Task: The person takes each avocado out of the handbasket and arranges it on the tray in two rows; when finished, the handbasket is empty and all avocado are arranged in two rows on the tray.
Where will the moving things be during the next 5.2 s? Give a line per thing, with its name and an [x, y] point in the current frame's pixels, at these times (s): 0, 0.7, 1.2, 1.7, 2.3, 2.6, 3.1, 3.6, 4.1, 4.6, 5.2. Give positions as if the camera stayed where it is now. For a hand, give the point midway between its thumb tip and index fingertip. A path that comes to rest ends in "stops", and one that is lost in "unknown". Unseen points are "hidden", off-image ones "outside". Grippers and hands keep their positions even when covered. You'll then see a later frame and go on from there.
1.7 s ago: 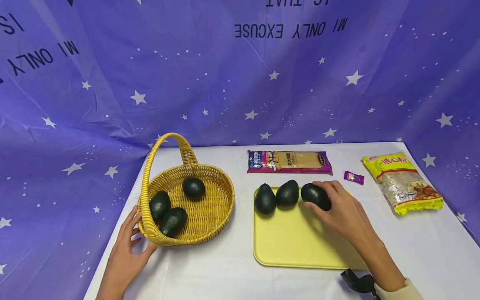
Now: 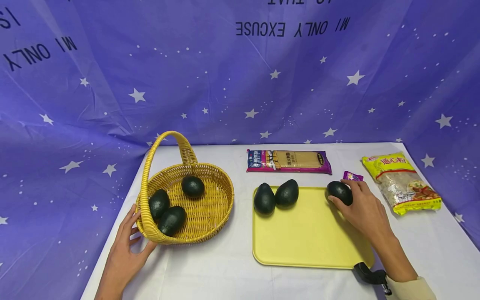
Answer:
right hand: [337, 191] [335, 188] [328, 186] [309, 188] [291, 190] [284, 190] [268, 192] [249, 194] [225, 202] [203, 210] [189, 217]

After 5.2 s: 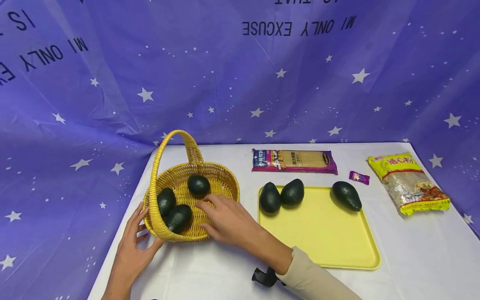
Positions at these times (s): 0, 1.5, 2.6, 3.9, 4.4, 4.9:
dark green avocado: [179, 218] [179, 218] [180, 215] [189, 211] [200, 207] [221, 204]
right hand: [195, 215] [171, 220] [174, 213] [186, 211] [199, 206] [220, 205]

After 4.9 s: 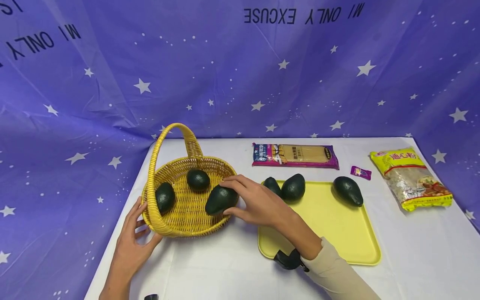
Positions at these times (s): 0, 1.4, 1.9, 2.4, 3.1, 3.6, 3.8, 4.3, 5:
dark green avocado: [221, 200] [251, 214] [261, 221] [267, 228] [272, 232] [273, 235] stops
right hand: [220, 201] [252, 217] [262, 225] [268, 230] [273, 235] [273, 237] [273, 238] [272, 235] [264, 221]

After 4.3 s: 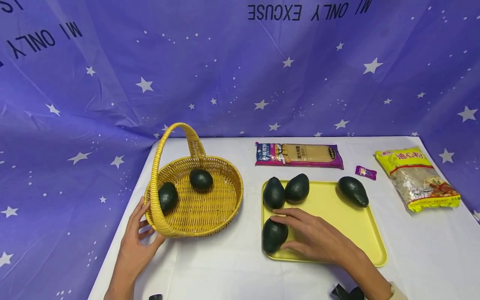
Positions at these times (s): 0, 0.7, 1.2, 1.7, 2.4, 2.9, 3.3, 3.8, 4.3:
right hand: [276, 237] [268, 222] [257, 217] [244, 214] [227, 210] [213, 208] [207, 206] [201, 203] [198, 197]

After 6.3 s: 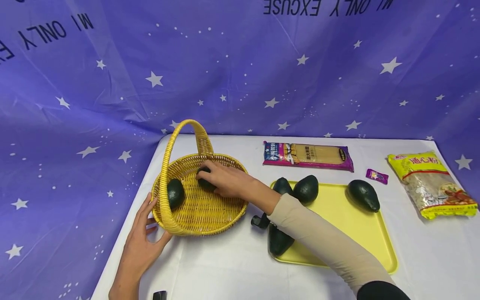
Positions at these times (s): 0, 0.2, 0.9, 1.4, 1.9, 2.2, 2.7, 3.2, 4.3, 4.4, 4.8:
dark green avocado: [208, 179] [208, 179] [210, 177] [215, 177] [225, 181] [234, 182] [252, 185] [275, 192] [321, 210] [326, 212] [340, 221]
right hand: [203, 185] [203, 186] [204, 185] [209, 186] [221, 190] [229, 192] [248, 196] [269, 203] [315, 216] [319, 218] [332, 227]

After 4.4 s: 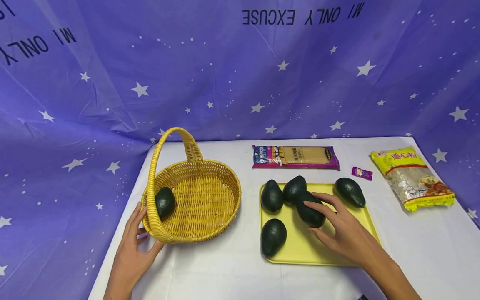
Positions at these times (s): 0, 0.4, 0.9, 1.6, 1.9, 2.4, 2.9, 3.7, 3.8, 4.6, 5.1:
dark green avocado: [311, 209] [324, 217] [339, 226] [357, 240] [364, 243] stops
right hand: [306, 216] [319, 224] [333, 233] [350, 249] [356, 253] [359, 253] [361, 252] [350, 232] [346, 229] [312, 202] [275, 197]

